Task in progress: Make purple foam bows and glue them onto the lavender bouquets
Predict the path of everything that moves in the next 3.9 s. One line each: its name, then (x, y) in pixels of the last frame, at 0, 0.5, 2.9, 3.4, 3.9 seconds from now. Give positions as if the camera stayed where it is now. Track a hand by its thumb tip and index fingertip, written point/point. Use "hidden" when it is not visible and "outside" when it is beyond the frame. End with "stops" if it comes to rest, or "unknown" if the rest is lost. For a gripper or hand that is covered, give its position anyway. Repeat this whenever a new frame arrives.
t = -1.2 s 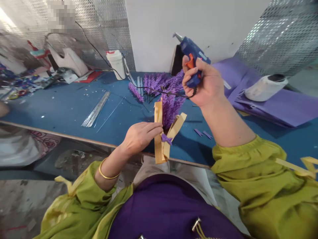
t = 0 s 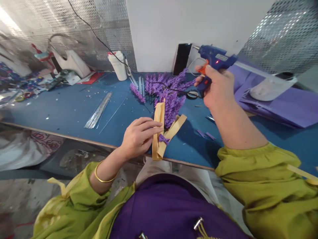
blue hot glue gun: (214, 59) (205, 90) hidden hidden (200, 140)
left hand: (155, 133)/(165, 131) (161, 140)/(165, 140) (157, 134)/(156, 137) (119, 166)/(113, 173) (96, 166)/(99, 159)
right hand: (204, 66)/(204, 66) (192, 102)/(192, 107) unknown

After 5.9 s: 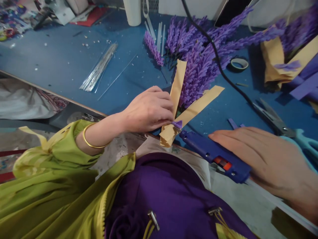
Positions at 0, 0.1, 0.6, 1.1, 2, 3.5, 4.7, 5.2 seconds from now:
blue hot glue gun: (219, 157) (218, 156) (216, 159) (211, 160) (215, 161) (204, 155) (304, 17) (131, 19)
left hand: (175, 120)/(171, 123) (175, 120)/(171, 123) (177, 119)/(171, 122) (178, 119)/(171, 122) (176, 118)/(173, 122) (173, 117)/(172, 123) (166, 99)/(174, 102) (159, 68)/(153, 66)
right hand: (229, 151)/(208, 143) (228, 152)/(206, 143) (231, 156)/(209, 143) (231, 156)/(209, 143) (235, 159)/(210, 145) (216, 152)/(202, 142) (244, 45)/(235, 40) (126, 38)/(129, 41)

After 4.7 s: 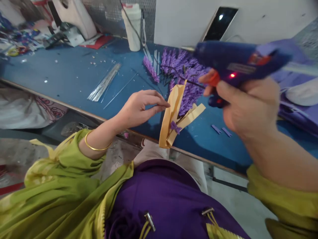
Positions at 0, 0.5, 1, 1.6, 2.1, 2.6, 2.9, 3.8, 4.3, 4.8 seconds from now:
blue hot glue gun: (236, 65) (139, 56) (129, 78) (131, 83) stops
lavender bouquet in yellow wrap with purple bow: (180, 110) (180, 110) (180, 110) (180, 110) (180, 110) (180, 110) (180, 110) (185, 111) (186, 114) (186, 114)
small purple foam strip: (216, 129) (216, 129) (216, 129) (214, 129) (210, 134) (209, 136) (212, 135) (201, 140) (190, 140) (189, 137)
left hand: (164, 107)/(170, 110) (158, 85)/(153, 83) (133, 89)/(129, 94) (154, 101)/(149, 103) (176, 116)/(169, 117) (123, 88)/(114, 78) (75, 41)/(68, 33) (175, 115)/(170, 112) (178, 116)/(170, 112) (180, 116)/(170, 112)
right hand: (210, 76)/(205, 72) (136, 65)/(138, 67) (256, 117)/(249, 113) (219, 130)/(216, 133) (214, 137)/(214, 125) (211, 138)/(212, 131) (211, 139)/(210, 135) (205, 141)/(202, 139) (192, 142)/(194, 142) (191, 143)/(192, 139)

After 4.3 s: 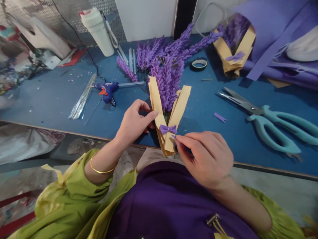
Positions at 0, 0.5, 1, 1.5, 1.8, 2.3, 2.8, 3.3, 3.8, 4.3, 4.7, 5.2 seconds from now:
left hand: (158, 114)/(149, 111) (159, 113)/(149, 111) (159, 113)/(149, 113) (167, 135)/(165, 133) (174, 146)/(166, 135) (171, 146)/(166, 134) (169, 143)/(167, 134) (168, 143)/(169, 136) (167, 143)/(168, 136) (165, 142)/(169, 139) (164, 142)/(166, 127) (163, 142)/(164, 113)
right hand: (177, 140)/(178, 139) (177, 140)/(176, 137) (176, 140)/(173, 136) (176, 141)/(173, 136) (175, 140)/(173, 137) (174, 140)/(173, 137) (174, 141)/(172, 137) (172, 144)/(170, 137) (172, 146)/(171, 137) (173, 146)/(169, 134) (175, 144)/(169, 135) (213, 126)/(212, 120)

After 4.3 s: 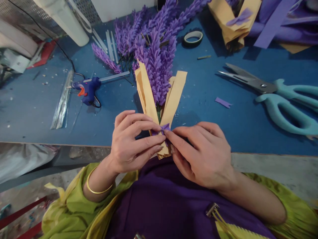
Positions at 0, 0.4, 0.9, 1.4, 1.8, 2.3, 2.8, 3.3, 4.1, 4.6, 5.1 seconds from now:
lavender bouquet in yellow wrap with purple bow: (160, 102) (159, 102) (160, 103) (156, 104) (155, 104) (154, 103) (155, 104) (155, 104) (151, 103) stops
small purple foam strip: (223, 103) (223, 103) (223, 103) (219, 103) (185, 135) (195, 130) (194, 131) (158, 137) (155, 134) stops
left hand: (161, 143)/(166, 139) (159, 143)/(159, 127) (159, 144)/(152, 112) (161, 145)/(144, 106) (152, 137)/(150, 110) (152, 133)/(152, 111) (151, 135)/(153, 113) (153, 134)/(152, 112) (152, 133)/(152, 111) (152, 131)/(153, 110) (153, 136)/(157, 116)
right hand: (171, 146)/(164, 132) (173, 144)/(165, 133) (217, 116)/(215, 107) (222, 104)/(225, 105) (189, 129)/(187, 126) (209, 128)/(205, 125) (202, 131)/(202, 130) (169, 136)/(164, 138) (164, 139)/(161, 140) (164, 138)/(164, 139) (164, 138)/(162, 135)

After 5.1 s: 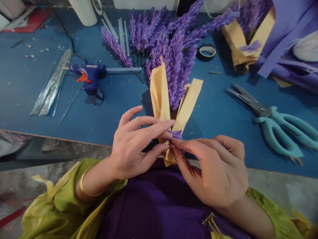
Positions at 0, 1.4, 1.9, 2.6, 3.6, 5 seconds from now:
lavender bouquet in yellow wrap with purple bow: (173, 106) (177, 108) (177, 108) (176, 107) (180, 110) (177, 109)
small purple foam strip: (171, 139) (174, 147) (172, 144) (172, 145) (177, 142) (173, 150)
left hand: (168, 142)/(181, 123) (159, 144)/(181, 127) (159, 144)/(180, 126) (158, 143)/(180, 132) (153, 144)/(179, 135) (150, 148)/(177, 141)
right hand: (177, 145)/(178, 143) (185, 151)/(183, 152) (177, 151)/(173, 150) (182, 141)/(173, 139) (193, 143)/(182, 141) (190, 157)/(177, 152)

